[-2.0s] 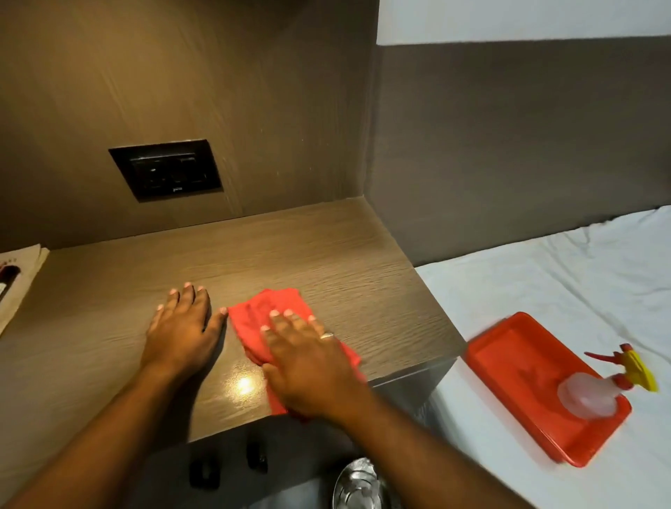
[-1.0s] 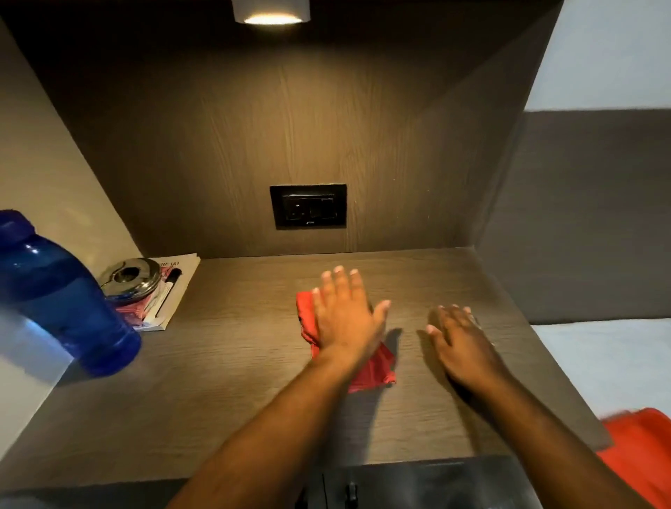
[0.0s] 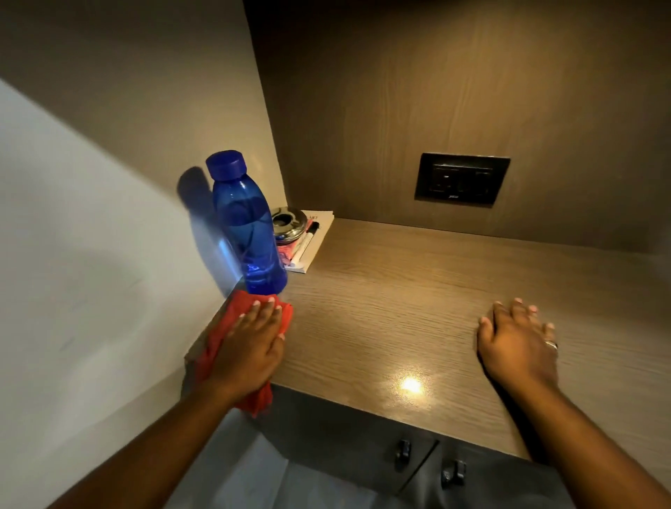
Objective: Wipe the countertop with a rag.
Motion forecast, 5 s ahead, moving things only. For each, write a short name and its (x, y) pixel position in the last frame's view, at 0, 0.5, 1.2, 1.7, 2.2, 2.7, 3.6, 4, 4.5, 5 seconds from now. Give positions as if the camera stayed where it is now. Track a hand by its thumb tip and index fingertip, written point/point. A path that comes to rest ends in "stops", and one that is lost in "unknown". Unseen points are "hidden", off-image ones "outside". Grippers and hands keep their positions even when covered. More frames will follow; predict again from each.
red rag: (243, 346) (295, 348) (409, 319) (371, 269) (368, 243) (619, 285) (613, 415) (602, 427) outside outside
left hand: (282, 328)/(278, 297) (332, 335)/(339, 302) (422, 286)/(415, 267) (327, 300)/(325, 277) (329, 302)/(327, 276) (343, 302)/(333, 278) (474, 312)/(463, 292) (583, 400)/(548, 393) outside outside
right hand: (486, 320)/(499, 310) (489, 319)/(502, 305) (493, 312)/(504, 302) (345, 266)/(352, 248) (352, 247)/(355, 225) (590, 274)/(603, 260) (556, 404)/(558, 357) (619, 421)/(642, 431) outside outside

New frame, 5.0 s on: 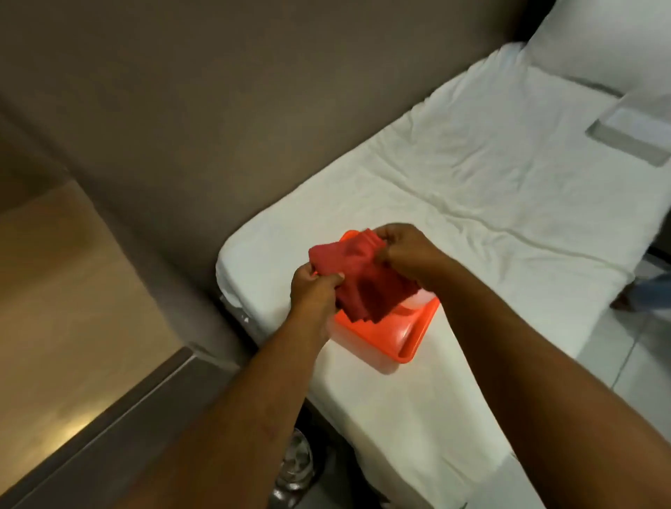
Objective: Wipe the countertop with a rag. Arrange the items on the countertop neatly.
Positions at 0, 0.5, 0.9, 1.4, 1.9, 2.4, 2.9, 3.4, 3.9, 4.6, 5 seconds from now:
red rag: (362, 275) (355, 294) (359, 297) stops
left hand: (343, 279)/(335, 261) (350, 291)/(349, 296) (317, 268)/(316, 250) outside unknown
right hand: (379, 262)/(366, 253) (373, 298)/(375, 292) (347, 237)/(352, 218) outside unknown

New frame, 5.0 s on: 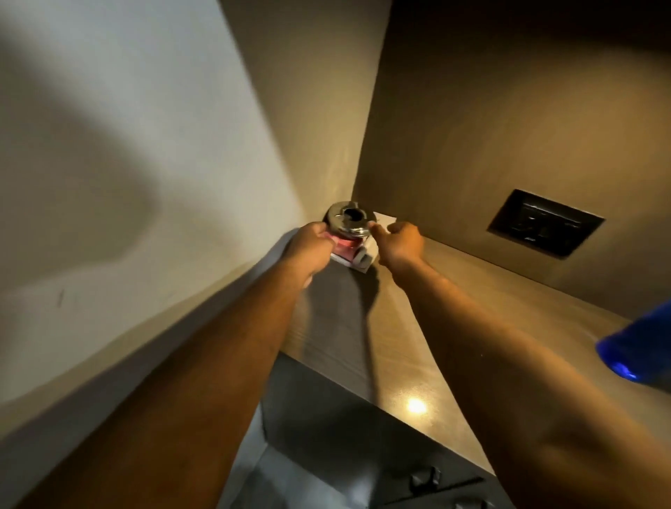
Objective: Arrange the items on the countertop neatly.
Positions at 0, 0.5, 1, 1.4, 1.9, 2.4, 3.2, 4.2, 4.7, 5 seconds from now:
round steel ashtray: (349, 219) (352, 218) (417, 254) stops
pink wet wipes pack: (345, 245) (345, 245) (345, 245) (345, 245) (356, 226) (349, 231) (518, 349) (544, 371) (537, 371) (537, 371)
white marker with black cap: (362, 253) (362, 253) (362, 253) (362, 253) (368, 239) (372, 238) (605, 393) (596, 391) (591, 394) (591, 394)
left hand: (333, 241)/(340, 235) (342, 216)/(343, 222) (403, 255)/(398, 244) (400, 266)/(400, 255) (356, 232)/(354, 221) (358, 250)/(346, 225) (538, 371)/(529, 340) (569, 378)/(546, 337) (502, 323)/(480, 292) (360, 248)/(353, 232)
right hand: (369, 219)/(378, 235) (357, 212)/(367, 223) (426, 251)/(433, 263) (422, 257)/(424, 266) (362, 237)/(368, 241) (365, 245)/(373, 248) (599, 404)/(595, 407) (593, 404)/(593, 410) (547, 326)/(544, 327) (390, 261)/(394, 271)

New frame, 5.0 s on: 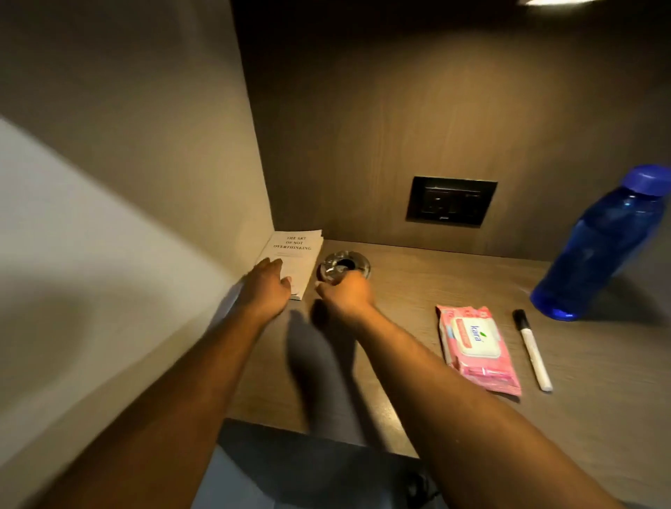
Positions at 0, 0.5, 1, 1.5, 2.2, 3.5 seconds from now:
pink wet wipes pack: (477, 347) (477, 347) (477, 347) (469, 337) (468, 286) (429, 270)
white marker with black cap: (533, 351) (533, 351) (533, 351) (533, 351) (533, 351) (474, 342)
white paperback book: (287, 262) (277, 313) (371, 349) (388, 331) stops
left hand: (287, 277)/(277, 262) (278, 348)/(269, 335) (377, 404)/(361, 348) (406, 379)/(385, 326) (407, 376)/(385, 325) (415, 396)/(403, 334)
right hand: (316, 282)/(325, 290) (299, 319)/(308, 320) (388, 359)/(397, 359) (439, 337)/(474, 318) (451, 294)/(470, 270) (465, 336)/(472, 349)

